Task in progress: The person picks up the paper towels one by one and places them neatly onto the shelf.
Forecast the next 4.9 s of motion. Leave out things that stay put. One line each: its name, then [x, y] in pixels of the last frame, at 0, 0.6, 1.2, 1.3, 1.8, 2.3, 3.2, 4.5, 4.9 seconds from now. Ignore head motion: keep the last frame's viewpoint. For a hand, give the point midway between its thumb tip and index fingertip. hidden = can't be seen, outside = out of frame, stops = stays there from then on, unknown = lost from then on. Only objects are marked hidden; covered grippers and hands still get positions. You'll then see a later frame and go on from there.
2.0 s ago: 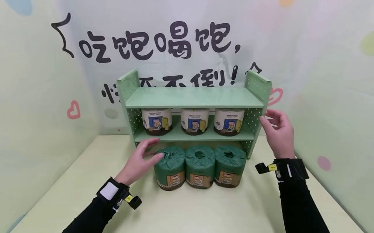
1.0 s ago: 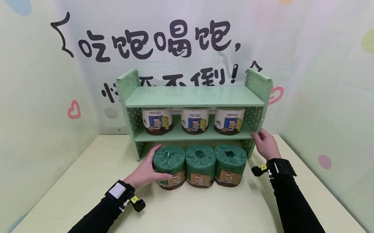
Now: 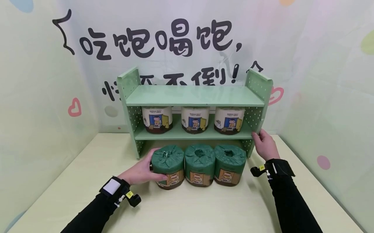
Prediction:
green wrapped paper roll: [168, 167] [167, 168] [161, 163] [160, 162] [159, 150] [151, 115] [154, 91] [153, 83] [153, 82]
left hand: [160, 163] [160, 163] [152, 156] [151, 154] [149, 143] [139, 108] [145, 85] [139, 79] [137, 78]

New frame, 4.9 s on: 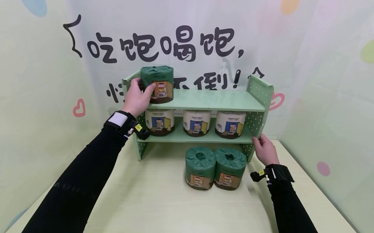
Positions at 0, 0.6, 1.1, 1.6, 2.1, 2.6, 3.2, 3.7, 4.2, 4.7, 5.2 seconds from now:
left hand: [142, 81] [143, 81] [141, 87] [149, 106] [162, 126] [181, 147] [187, 160] [190, 165] [191, 165] [188, 165] [187, 165]

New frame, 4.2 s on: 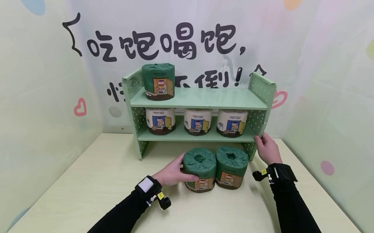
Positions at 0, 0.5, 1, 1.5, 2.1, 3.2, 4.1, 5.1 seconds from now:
green wrapped paper roll: [200, 170] [199, 170] [198, 169] [198, 170] [197, 168] [197, 161] [199, 138] [199, 95]
left hand: [192, 165] [189, 165] [188, 164] [189, 165] [187, 163] [186, 152] [187, 128] [187, 88]

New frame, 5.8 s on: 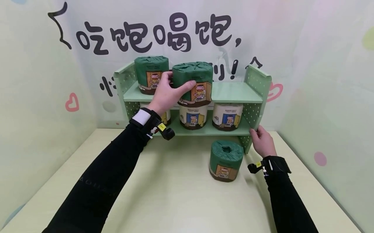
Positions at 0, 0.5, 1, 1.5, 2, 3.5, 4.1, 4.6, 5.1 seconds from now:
green wrapped paper roll: [193, 84] [193, 81] [192, 78] stops
left hand: [178, 77] [178, 76] [179, 74] [178, 73] [176, 73] [182, 105] [186, 124] [195, 134] [209, 152]

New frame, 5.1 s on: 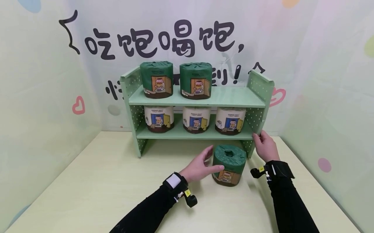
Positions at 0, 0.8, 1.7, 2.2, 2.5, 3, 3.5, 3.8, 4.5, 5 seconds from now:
green wrapped paper roll: [228, 165] [226, 166] [225, 168] [225, 169] [225, 169] [225, 170] [226, 169] [226, 168] [228, 163] [232, 157]
left hand: [212, 155] [213, 159] [215, 161] [218, 163] [217, 163] [216, 163] [217, 162] [217, 160] [219, 154] [223, 148]

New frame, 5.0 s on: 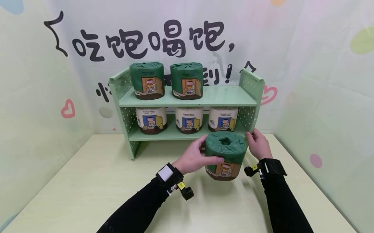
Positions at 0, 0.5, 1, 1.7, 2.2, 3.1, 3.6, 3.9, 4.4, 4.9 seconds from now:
green wrapped paper roll: [226, 156] [228, 148] [230, 131] [234, 107] [236, 95] [233, 91] [231, 87] [231, 85] stops
left hand: [215, 147] [216, 138] [218, 121] [223, 95] [226, 86] [219, 83] [217, 80] [217, 80] [217, 77] [214, 78]

